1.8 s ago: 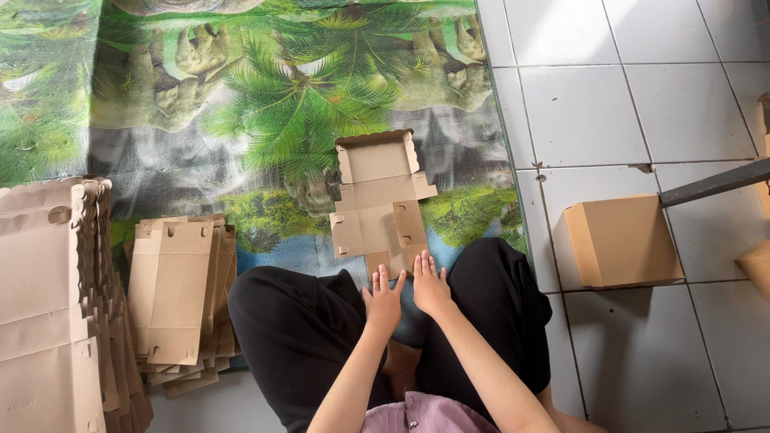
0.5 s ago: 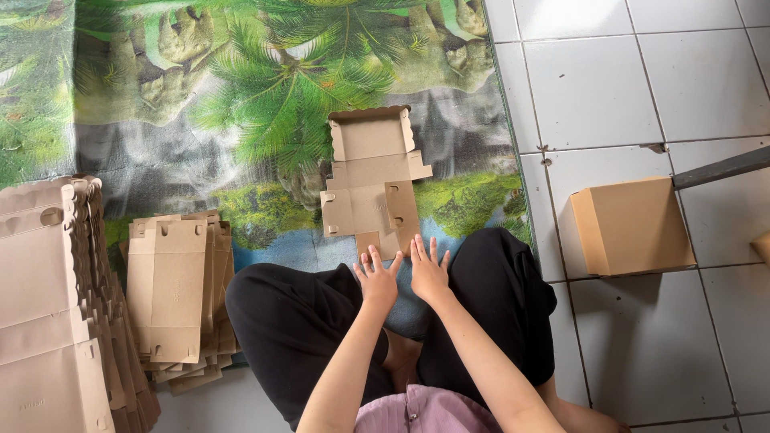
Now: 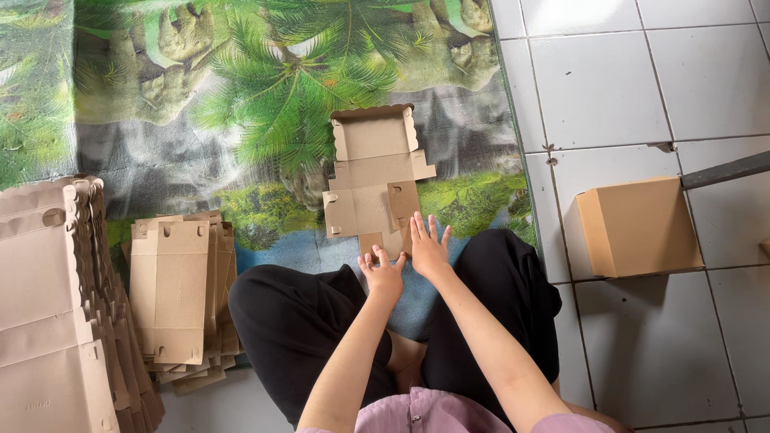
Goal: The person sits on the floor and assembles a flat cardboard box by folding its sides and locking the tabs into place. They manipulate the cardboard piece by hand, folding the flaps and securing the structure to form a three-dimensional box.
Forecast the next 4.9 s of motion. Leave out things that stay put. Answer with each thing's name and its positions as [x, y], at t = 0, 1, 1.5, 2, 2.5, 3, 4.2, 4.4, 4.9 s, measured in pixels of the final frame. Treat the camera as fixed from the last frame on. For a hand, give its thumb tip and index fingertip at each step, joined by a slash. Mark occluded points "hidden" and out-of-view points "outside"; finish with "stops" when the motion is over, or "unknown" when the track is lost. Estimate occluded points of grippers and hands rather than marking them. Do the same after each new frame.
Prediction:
left hand: [389, 279]/[402, 254] [389, 274]/[402, 252] [390, 286]/[402, 253] [391, 283]/[404, 251] [389, 284]/[403, 252] [384, 284]/[402, 253] [394, 306]/[390, 278] [394, 298]/[390, 273] [376, 294]/[375, 279]
right hand: [411, 253]/[413, 220] [422, 238]/[411, 210] [416, 221]/[410, 195] [415, 203]/[408, 182] [406, 252]/[413, 220] [415, 271]/[412, 245] [379, 279]/[362, 261] [375, 267]/[358, 246] [379, 274]/[360, 247]

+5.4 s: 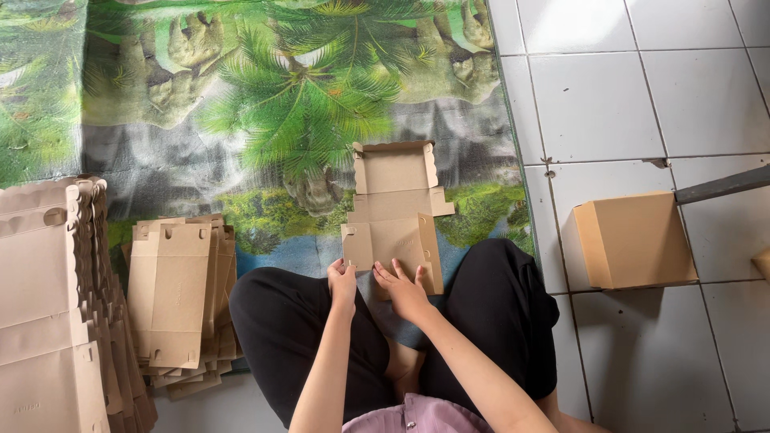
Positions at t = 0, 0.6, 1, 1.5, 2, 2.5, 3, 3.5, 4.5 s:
left hand: [355, 268]/[344, 261] [382, 284]/[387, 270] [382, 288]/[384, 262] [382, 296]/[386, 277] [380, 309]/[387, 286] [380, 322]/[388, 294] [384, 316]/[384, 301] [381, 319]/[387, 296] [382, 320]/[388, 293]
right hand: [403, 302]/[376, 273] [399, 281]/[388, 283] [404, 273]/[393, 276] [396, 272]/[384, 254] [389, 272]/[379, 237] [392, 251]/[376, 220] [387, 291]/[384, 266] [390, 280]/[379, 247] [401, 265]/[377, 231]

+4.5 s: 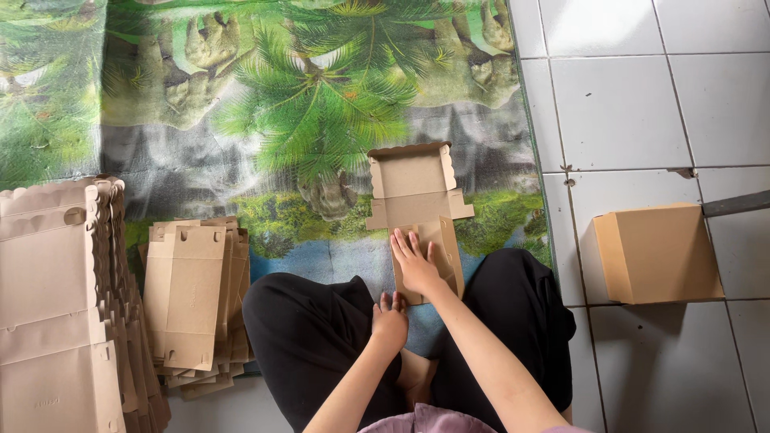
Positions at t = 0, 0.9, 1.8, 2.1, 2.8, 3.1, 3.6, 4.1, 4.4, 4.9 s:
small brown cardboard box with scalloped lid: [417, 223] [419, 224] [410, 230] stops
left hand: [395, 328]/[402, 301] [394, 333]/[403, 302] [388, 315]/[380, 278] [389, 320]/[395, 281] [396, 337]/[421, 301] stops
right hand: [417, 274]/[392, 238] [430, 287]/[406, 278] [419, 300]/[423, 262] [431, 298]/[422, 264] [435, 271]/[430, 256] [448, 261]/[466, 238] [438, 270]/[430, 235] [442, 255]/[431, 219] [443, 242]/[433, 210] [447, 247]/[435, 211]

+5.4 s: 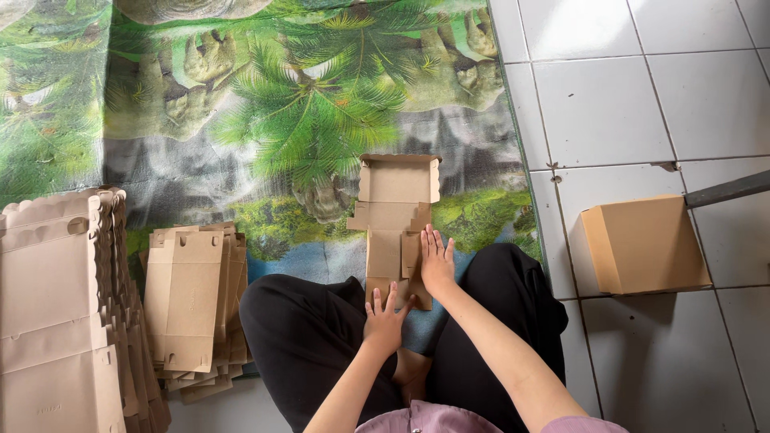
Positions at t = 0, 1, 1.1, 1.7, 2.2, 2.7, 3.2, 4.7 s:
left hand: [397, 327]/[414, 296] [392, 328]/[413, 300] [392, 327]/[413, 300] [398, 328]/[411, 298] [371, 310]/[356, 276] [394, 311]/[386, 279] [400, 318]/[393, 283] [396, 316]/[393, 285]
right hand: [429, 256]/[424, 231] [422, 306]/[422, 278] [422, 310]/[421, 280] [416, 330]/[417, 305] [416, 325]/[418, 304] [427, 336]/[421, 298] [415, 296]/[400, 263] [380, 256]/[363, 226]

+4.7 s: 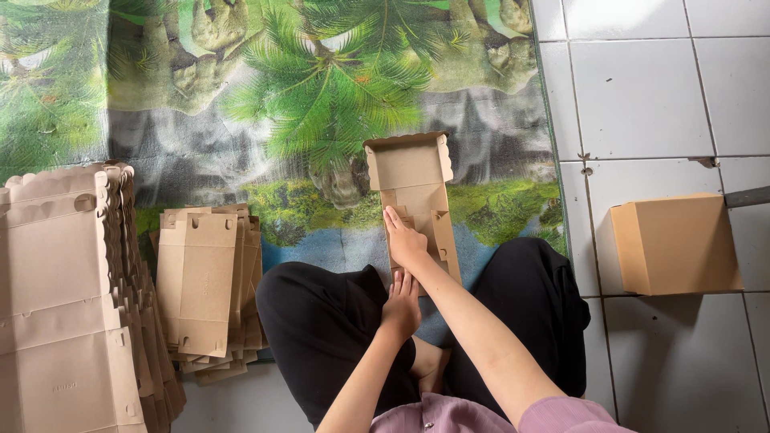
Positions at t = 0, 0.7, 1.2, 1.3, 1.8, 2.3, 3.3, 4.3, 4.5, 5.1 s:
left hand: [416, 308]/[414, 276] [414, 297]/[414, 270] [412, 299]/[414, 272] [412, 299]/[413, 275] [421, 299]/[416, 276] [418, 297]/[415, 271] [417, 293]/[415, 270] [415, 291]/[417, 270] [415, 289]/[417, 269] [400, 287]/[409, 275]
right hand: [402, 246]/[384, 214] [391, 223]/[378, 194] [397, 241]/[380, 204] [397, 243]/[382, 209] [412, 264]/[396, 251] [467, 241]/[463, 213] [450, 220]/[440, 189] [429, 230]/[442, 207] [428, 229]/[442, 206] [464, 242]/[459, 226]

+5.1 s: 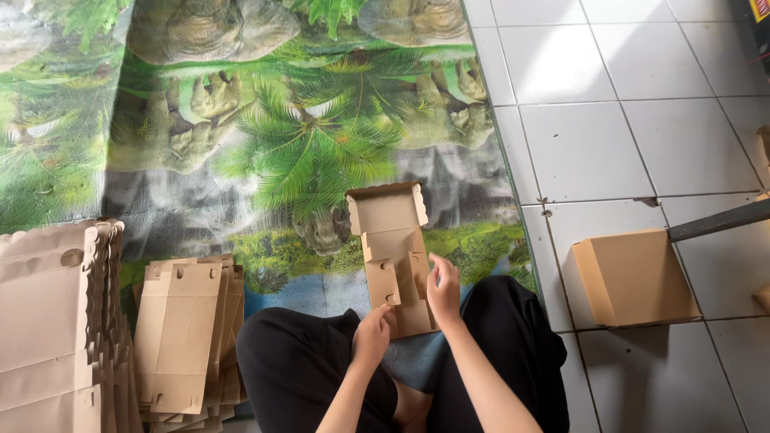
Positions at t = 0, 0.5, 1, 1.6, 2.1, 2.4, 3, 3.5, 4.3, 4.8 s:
small brown cardboard box with scalloped lid: [393, 257] [398, 257] [398, 256] [383, 248] [380, 249] [380, 249] [383, 248] [382, 248] [401, 253] [416, 258]
left hand: [380, 321]/[389, 308] [382, 302]/[381, 305] [373, 302]/[375, 300] [369, 298]/[372, 300] [387, 309]/[382, 310] [391, 311]/[386, 313] [389, 309]/[385, 313] [391, 311]/[385, 315] [393, 307]/[392, 306] [399, 310]/[397, 308]
right hand: [436, 271]/[430, 257] [393, 332]/[381, 302] [391, 346]/[391, 329] [396, 316]/[398, 319] [398, 311]/[397, 311] [397, 310]/[397, 310] [399, 314]/[398, 311] [398, 315]/[395, 313] [395, 314]/[394, 305] [395, 315]/[406, 297]

